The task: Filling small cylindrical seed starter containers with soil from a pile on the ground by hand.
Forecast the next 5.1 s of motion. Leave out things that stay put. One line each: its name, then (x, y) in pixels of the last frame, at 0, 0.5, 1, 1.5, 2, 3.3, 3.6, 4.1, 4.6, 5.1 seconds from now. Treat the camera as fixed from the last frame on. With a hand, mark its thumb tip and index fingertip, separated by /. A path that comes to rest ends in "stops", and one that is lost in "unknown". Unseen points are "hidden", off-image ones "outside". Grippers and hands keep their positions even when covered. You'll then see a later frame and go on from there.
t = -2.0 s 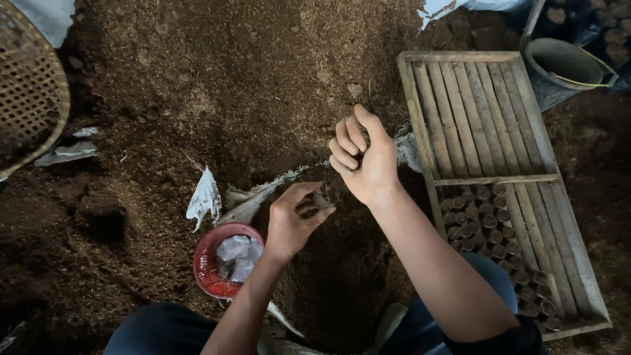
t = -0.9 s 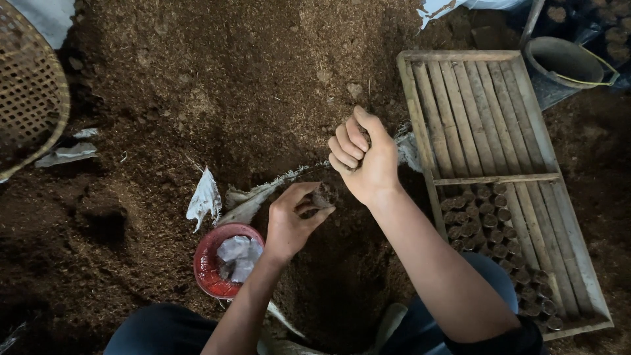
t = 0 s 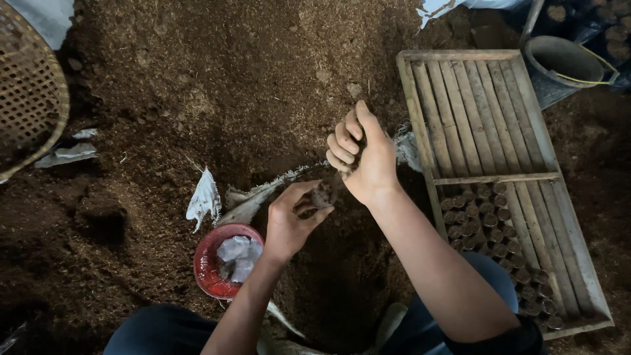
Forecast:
small clear plastic seedling tube with soil: (323, 194) (323, 194) (314, 186) (305, 186) (304, 187) (305, 187) (306, 187) (305, 182) stops
left hand: (329, 206)/(319, 182) (329, 207)/(318, 183) (322, 198)/(303, 174) (306, 185)/(301, 182) (295, 184)/(295, 183) (296, 186)/(298, 184) stops
right hand: (362, 103)/(361, 139) (363, 103)/(365, 146) (303, 172)/(305, 175) (302, 176)/(298, 172) (303, 186)/(299, 175) (299, 190)/(296, 180) (299, 190)/(299, 180) (305, 180)/(306, 170) (298, 185)/(300, 169) (300, 173)/(302, 164)

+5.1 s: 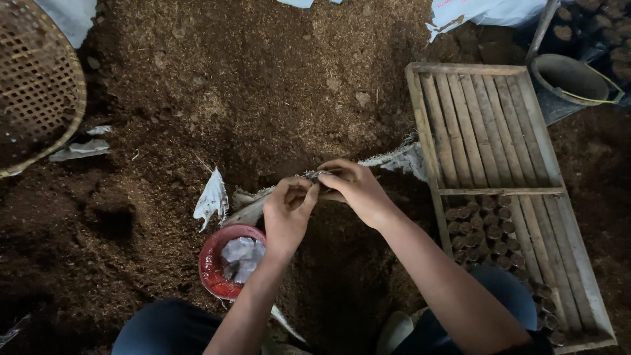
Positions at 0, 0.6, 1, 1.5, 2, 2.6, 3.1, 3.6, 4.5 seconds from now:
right hand: (314, 175)/(314, 167) (311, 175)/(312, 170) (315, 193)/(316, 172) (318, 187)/(313, 168) (300, 191)/(307, 170) (310, 182)/(309, 171) (317, 183)/(317, 167) (307, 185)/(312, 169) (313, 184)/(315, 168)

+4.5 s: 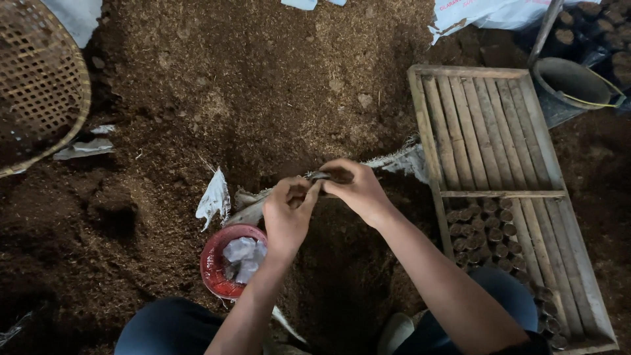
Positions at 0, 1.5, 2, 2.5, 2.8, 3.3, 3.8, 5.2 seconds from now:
small clear plastic seedling tube with soil: (317, 180) (315, 181) (313, 180) (309, 179) (307, 180) (309, 177) (303, 179) (299, 180)
left hand: (312, 188)/(306, 183) (302, 185)/(308, 184) (302, 185)/(305, 184) (310, 185)/(302, 172) (310, 183)/(304, 173) (314, 179)/(301, 172) (310, 176)/(304, 168) (300, 181)/(294, 175)
right hand: (316, 184)/(318, 169) (313, 185)/(320, 170) (315, 179)/(320, 170) (317, 177)/(317, 173) (318, 180)/(319, 180) (323, 175)/(323, 174) (315, 180)/(315, 180) (313, 183)/(311, 181)

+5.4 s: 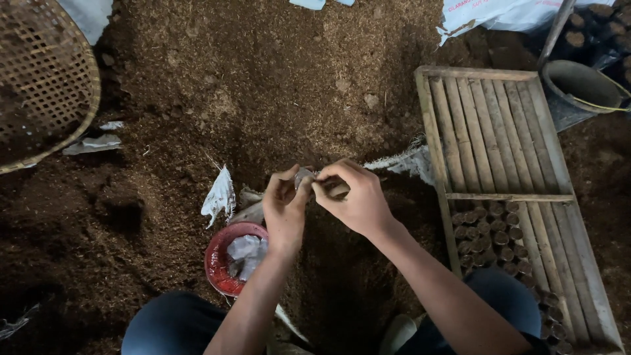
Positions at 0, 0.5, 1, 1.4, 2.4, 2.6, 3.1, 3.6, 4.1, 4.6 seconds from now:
small clear plastic seedling tube with soil: (305, 178) (309, 178) (322, 178) (324, 183) (328, 186) (328, 184) (332, 194) (343, 230) (348, 233) (347, 237)
left hand: (306, 180)/(299, 172) (309, 178)/(305, 161) (341, 196)/(315, 159) (331, 194)/(320, 167) (331, 196)/(323, 172) (332, 195)/(324, 171) (342, 205)/(330, 183) (348, 245)/(339, 223) (350, 249)/(343, 226) (346, 249)/(342, 228)
right hand: (316, 184)/(316, 178) (319, 181)/(320, 178) (335, 170)/(340, 166) (333, 170)/(332, 165) (312, 255)/(324, 241) (311, 255)/(318, 249) (382, 150)/(373, 167) (404, 159)/(396, 187) (403, 161)/(389, 193) (398, 164)/(397, 202)

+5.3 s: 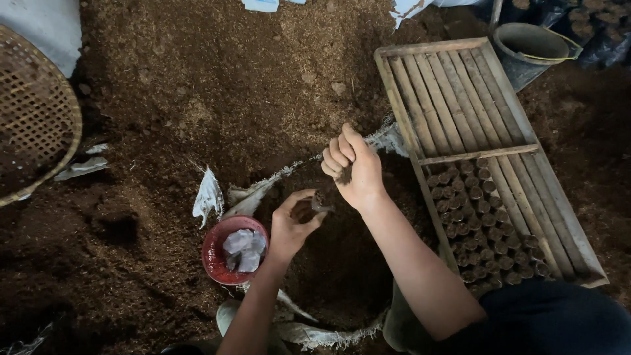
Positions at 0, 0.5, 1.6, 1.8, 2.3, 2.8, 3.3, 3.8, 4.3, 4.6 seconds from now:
small clear plastic seedling tube with soil: (320, 202) (303, 192) (302, 192) (302, 191) (300, 191) (298, 190) (297, 189) stops
left hand: (324, 213)/(315, 196) (307, 204)/(295, 187) (293, 191)/(295, 189) (294, 191)/(293, 188) (292, 194)/(291, 189) (289, 191)/(294, 190) (289, 189)/(287, 186) stops
right hand: (348, 124)/(353, 158) (305, 165)/(312, 174) (299, 190)/(304, 181) (298, 189)/(302, 182) (299, 189)/(302, 182) (294, 186)/(294, 177) stops

